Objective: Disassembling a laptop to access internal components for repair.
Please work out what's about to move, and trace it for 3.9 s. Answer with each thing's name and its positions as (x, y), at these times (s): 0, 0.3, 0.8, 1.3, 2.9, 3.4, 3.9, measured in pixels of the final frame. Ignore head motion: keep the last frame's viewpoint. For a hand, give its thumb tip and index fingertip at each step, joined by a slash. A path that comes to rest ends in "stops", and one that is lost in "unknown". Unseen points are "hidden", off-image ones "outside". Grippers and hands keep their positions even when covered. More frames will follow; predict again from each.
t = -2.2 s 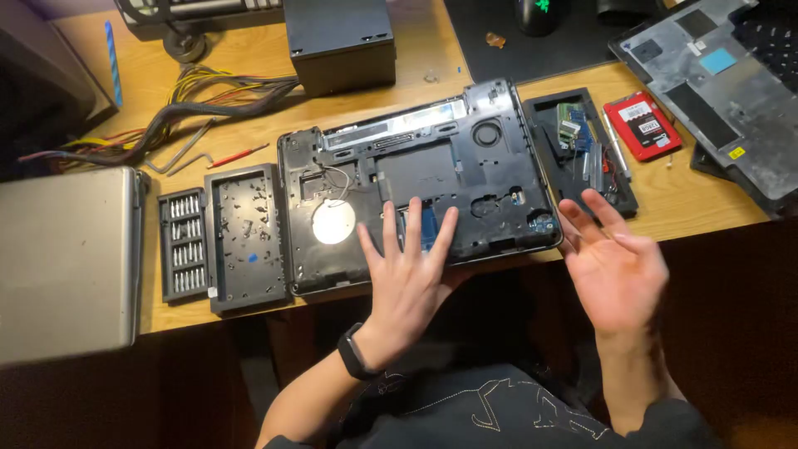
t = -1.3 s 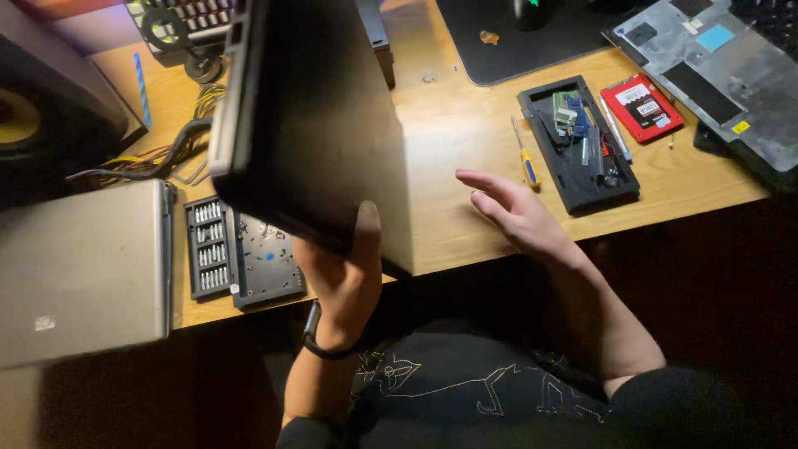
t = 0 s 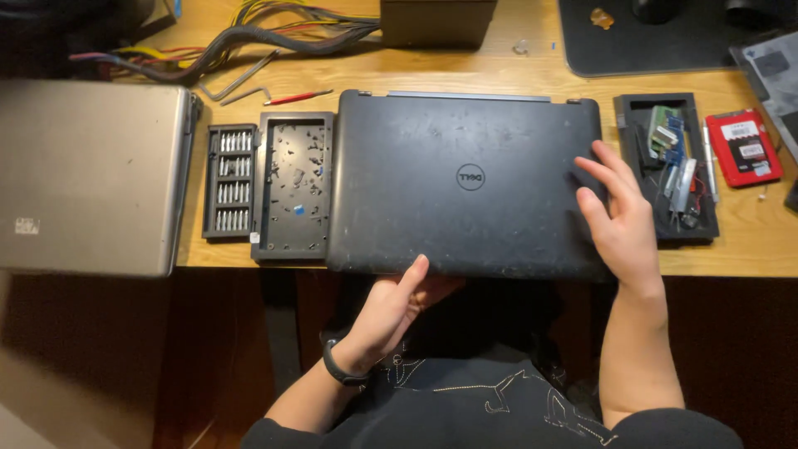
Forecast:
black Dell laptop: (468, 185) (454, 172) (472, 180) (471, 185) (459, 124) (464, 131) (472, 151)
left hand: (421, 260)/(449, 263) (437, 265)/(469, 265) (465, 300)/(478, 277) (462, 309)/(473, 286) (463, 269)/(469, 245) (461, 267)/(471, 243) (470, 274)/(481, 246)
right hand: (582, 190)/(581, 159) (546, 180)/(549, 147) (500, 281)/(478, 227) (502, 279)/(500, 233) unknown

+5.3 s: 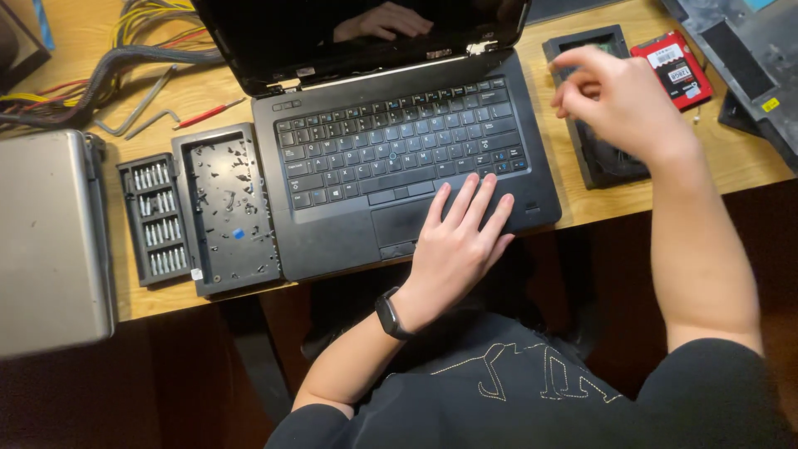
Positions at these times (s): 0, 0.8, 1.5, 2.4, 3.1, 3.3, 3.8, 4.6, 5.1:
yellow and blue screwdriver: hidden (545, 58) (583, 31) (590, 41) (592, 49) (593, 52) (593, 71) (596, 97) (595, 89)
left hand: (506, 239)/(506, 196) (505, 241)/(509, 199) (527, 134)/(519, 49) (499, 84)/(523, 60) (503, 87)/(522, 62) (499, 87)/(520, 60) (507, 97)/(521, 78) (507, 94)/(522, 74) (516, 95)/(518, 80)
right hand: (563, 88)/(566, 61) (551, 60)/(549, 63) (537, 65)/(533, 61) (541, 72)/(543, 72) (541, 92)/(537, 87) (540, 104)/(540, 96) (541, 100)/(535, 97) (540, 124)/(535, 119) (548, 121)/(533, 113)

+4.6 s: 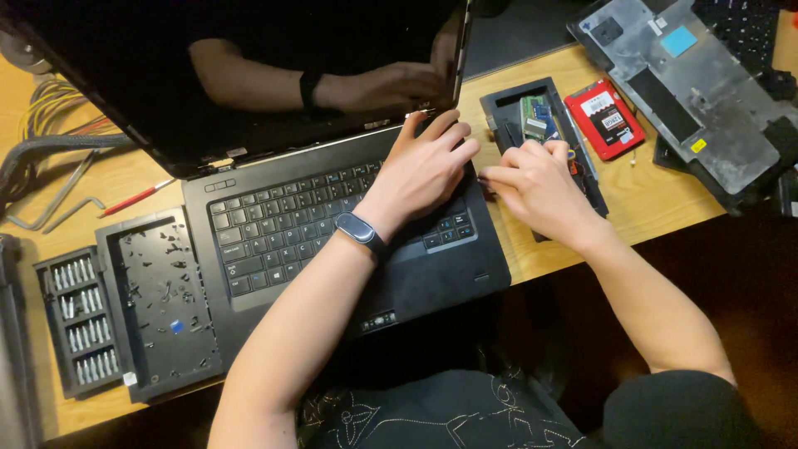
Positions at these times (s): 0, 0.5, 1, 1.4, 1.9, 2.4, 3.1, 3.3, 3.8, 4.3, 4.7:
black Dell laptop: (324, 168) (324, 168) (324, 168) (324, 168) (324, 168) (324, 168) (324, 168) (347, 204) (356, 184) (334, 205) (334, 205)
yellow and blue screwdriver: (542, 162) (541, 155) (551, 168) (551, 166) (548, 184) (552, 186) (315, 266) (164, 384) (250, 394) (156, 309) (151, 291)
left hand: (459, 165)/(470, 147) (467, 166)/(467, 153) (466, 167)/(468, 154) (466, 171)/(469, 153) (466, 167)/(469, 153) (463, 169)/(465, 152) (303, 294)/(304, 277) (183, 358)/(183, 350) (273, 393)/(262, 389) (160, 315)/(150, 293) (169, 287)/(172, 270)
right hand: (494, 188)/(489, 183) (501, 184)/(487, 178) (508, 197)/(490, 191) (508, 200)/(490, 191) (503, 212)/(492, 204) (500, 214)/(492, 206) (353, 263)/(341, 251) (344, 412)/(300, 371) (400, 317)/(350, 315) (322, 322)/(291, 305) (237, 265)/(214, 243)

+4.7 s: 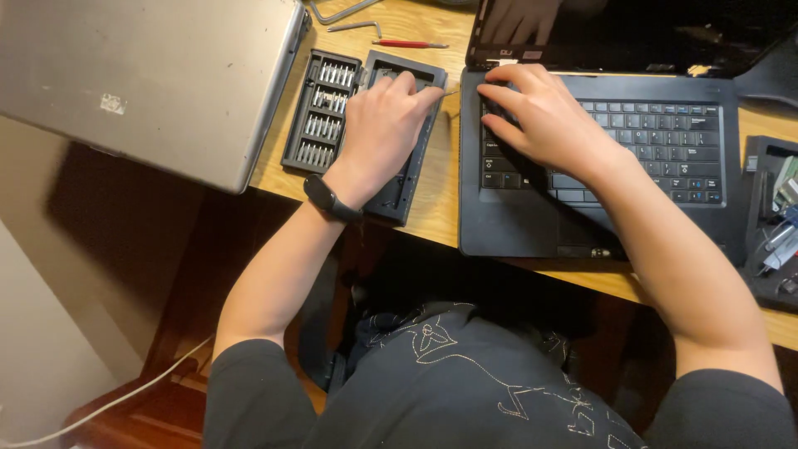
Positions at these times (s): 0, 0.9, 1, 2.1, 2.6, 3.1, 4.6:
yellow and blue screwdriver: (411, 100) (419, 88) (427, 81) (423, 47) stops
left hand: (426, 106)/(438, 93) (430, 97)/(439, 88) (449, 90)/(444, 92) (437, 57)/(431, 63) (417, 52)/(441, 58) (431, 51)/(429, 60) (427, 56)/(427, 61)
right hand: (488, 124)/(484, 93) (487, 116)/(484, 89) (487, 114)/(485, 88) (504, 86)/(506, 75) (500, 89)/(502, 81) stops

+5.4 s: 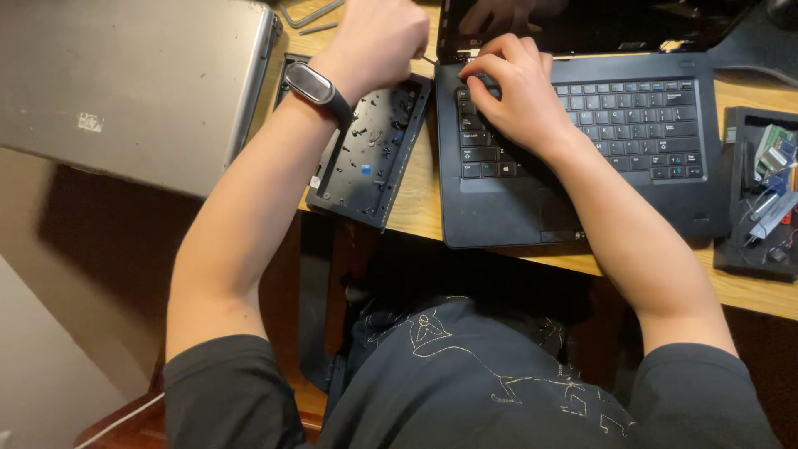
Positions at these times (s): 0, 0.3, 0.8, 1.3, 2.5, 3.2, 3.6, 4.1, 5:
black Dell laptop: (580, 110) (580, 110) (580, 110) (583, 92) (585, 105) (584, 117) stops
yellow and blue screwdriver: (399, 37) (398, 38) (427, 89) (522, 94) (763, 162) outside (417, 4) (431, 7) (427, 12)
left hand: (398, 49)/(403, 48) (398, 50)/(414, 50) (441, 97)/(430, 60) (503, 260)/(524, 214) (482, 161)/(465, 120) outside outside (423, 1)/outside (439, 17)/(436, 11)
right hand: (471, 84)/(467, 78) (473, 69)/(470, 63) (456, 100)/(454, 87) (545, 103)/(547, 100) (747, 205)/(734, 212) (450, 32)/(453, 19) (502, 51)/(495, 60) (509, 60)/(503, 66) (491, 76)/(500, 70)

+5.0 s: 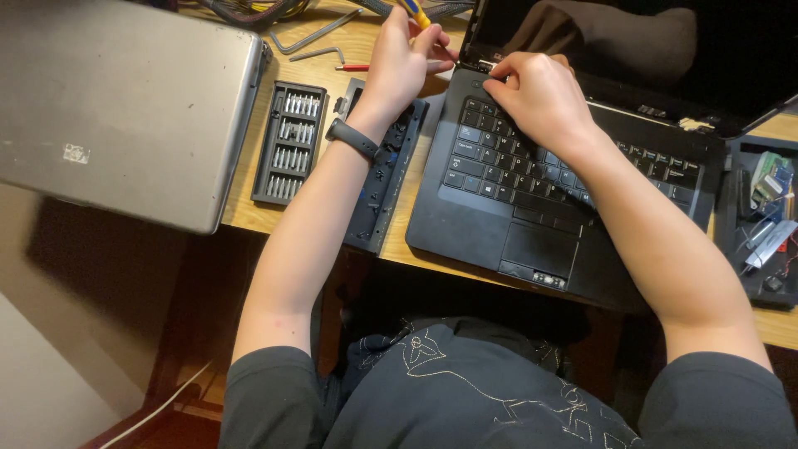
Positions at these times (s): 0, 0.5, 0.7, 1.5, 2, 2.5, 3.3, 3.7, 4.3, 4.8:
yellow and blue screwdriver: (421, 20) (425, 19) (422, 19) (410, 24) (404, 33) (411, 31) (428, 14) (410, 29) (406, 32) (402, 41)
left hand: (434, 25)/(430, 19) (431, 18)/outside (431, 21)/outside (420, 31)/(412, 11) (416, 40)/(402, 29) (420, 39)/(412, 22) (437, 25)/(435, 7) (423, 38)/(414, 19) (420, 40)/(410, 24) (414, 50)/(406, 36)
right hand: (488, 87)/(497, 81) (490, 82)/(501, 75) (487, 84)/(497, 77) (496, 80)/(499, 76) (503, 78)/(502, 69) (500, 80)/(499, 71) (492, 87)/(495, 82) (484, 94)/(495, 94) (471, 93)/(502, 73) (471, 98)/(504, 70)

